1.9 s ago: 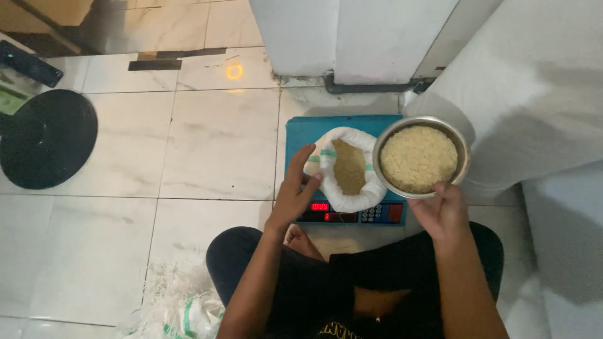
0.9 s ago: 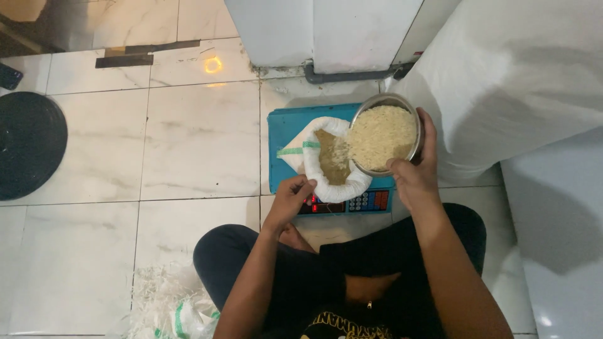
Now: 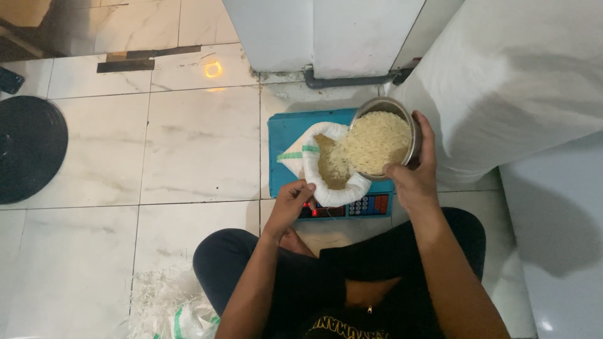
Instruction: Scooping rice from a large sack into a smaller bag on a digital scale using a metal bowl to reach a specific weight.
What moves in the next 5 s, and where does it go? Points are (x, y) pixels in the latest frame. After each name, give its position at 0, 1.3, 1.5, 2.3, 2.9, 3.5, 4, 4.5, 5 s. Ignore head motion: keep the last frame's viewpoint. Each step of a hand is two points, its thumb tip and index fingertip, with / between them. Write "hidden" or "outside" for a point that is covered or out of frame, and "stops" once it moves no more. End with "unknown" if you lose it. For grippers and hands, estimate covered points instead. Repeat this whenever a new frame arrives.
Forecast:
metal bowl: (383, 138) (380, 143) (381, 143) (377, 142) (379, 142) (372, 141) (373, 140) (372, 137) (371, 132)
right hand: (386, 169)/(419, 115) (379, 169)/(411, 117) (380, 168)/(413, 117) (376, 171)/(409, 115) (371, 170)/(403, 112) (366, 172)/(395, 112) (367, 170)/(395, 109) (364, 168)/(392, 107) (363, 166)/(390, 100)

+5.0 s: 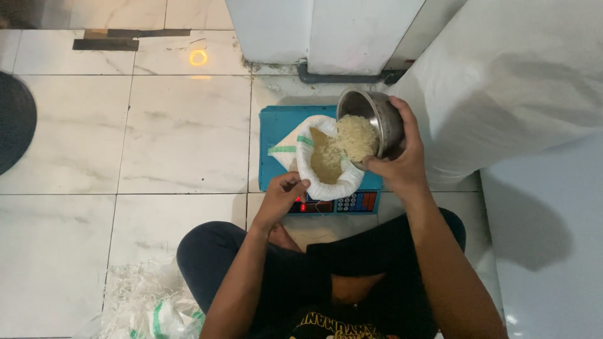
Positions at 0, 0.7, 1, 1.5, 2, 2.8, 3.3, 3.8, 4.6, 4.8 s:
metal bowl: (369, 128) (364, 128) (352, 142) (442, 164) outside (508, 13) (508, 8) (580, 3) outside outside
left hand: (308, 182)/(312, 182) (315, 179)/(311, 188) (313, 182)/(302, 178) (310, 176)/(301, 148) (334, 155)/(366, 142) unknown
right hand: (360, 161)/(390, 97) (355, 162)/(370, 104) (353, 176)/(351, 129) (430, 197)/(485, 146) outside (517, 22)/(506, 29) (531, 14)/(515, 15) outside/(587, 7) outside outside

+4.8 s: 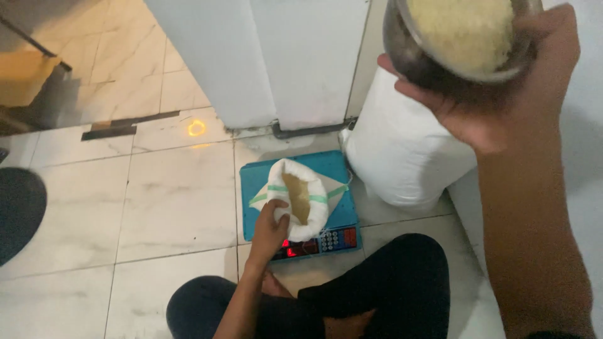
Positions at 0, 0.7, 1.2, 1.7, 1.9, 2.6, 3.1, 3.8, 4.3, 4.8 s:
metal bowl: (460, 45) (329, 177) (323, 174) (323, 171) (322, 169) stops
left hand: (282, 215)/(287, 206) (273, 219)/(272, 188) stops
right hand: (520, 28)/outside (344, 177)/(353, 154) (336, 178)/(344, 149) (337, 176)/(345, 145) (336, 175)/(344, 145) (331, 176)/(336, 144) (328, 178)/(334, 144) (326, 175)/(330, 140) stops

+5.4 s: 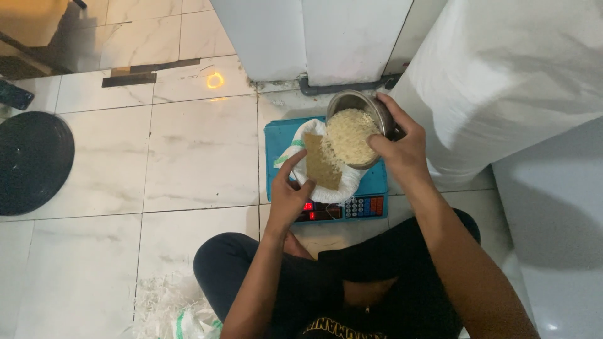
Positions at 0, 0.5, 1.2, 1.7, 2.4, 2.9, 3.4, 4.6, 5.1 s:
left hand: (311, 181)/(306, 150) (311, 183)/(307, 152) (315, 180)/(310, 150) (313, 181)/(309, 150) (308, 178)/(306, 151) (305, 181)/(309, 150) (302, 179)/(303, 148) (307, 171)/(283, 146) (299, 154)/(305, 156)
right hand: (369, 141)/(376, 95) (370, 142)/(375, 94) (365, 143)/(371, 97) (361, 144)/(366, 96) (360, 145)/(363, 97) (359, 144)/(364, 95) (356, 143)/(361, 94) (348, 160)/(355, 111) (375, 136)/(375, 133)

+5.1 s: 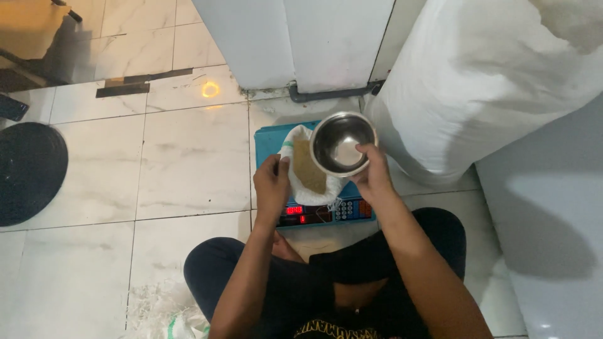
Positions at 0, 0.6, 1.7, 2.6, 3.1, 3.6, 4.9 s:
metal bowl: (344, 144) (391, 136) (453, 41) (534, 19) outside (368, 182) (360, 145)
left hand: (285, 159)/(291, 161) (280, 165)/(283, 164) (512, 133)/(527, 59) (423, 197)/(433, 172) (297, 222)/(294, 208) (339, 168)/(329, 157) (295, 186)/(278, 159)
right hand: (359, 141)/(360, 138) (430, 160)/(426, 152) (457, 45)/(464, 46) (556, 40)/(543, 24) outside (389, 203)/(393, 159) (356, 173)/(399, 123)

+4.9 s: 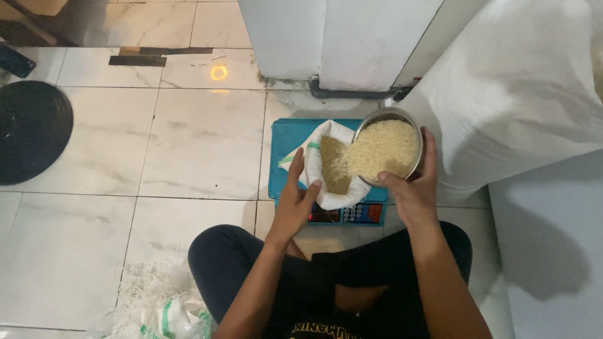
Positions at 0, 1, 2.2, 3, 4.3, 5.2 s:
metal bowl: (387, 147) (386, 143) (387, 139) (390, 138) (388, 138) (386, 134)
left hand: (316, 180)/(301, 150) (292, 173)/(301, 170) (297, 177)/(304, 173) (303, 184)/(304, 174) (302, 176)/(303, 170) (306, 175)/(306, 170)
right hand: (380, 175)/(429, 130) (370, 173)/(422, 124) (364, 171)/(421, 116) (371, 171)/(428, 113) (378, 173)/(419, 111) (382, 169)/(422, 106)

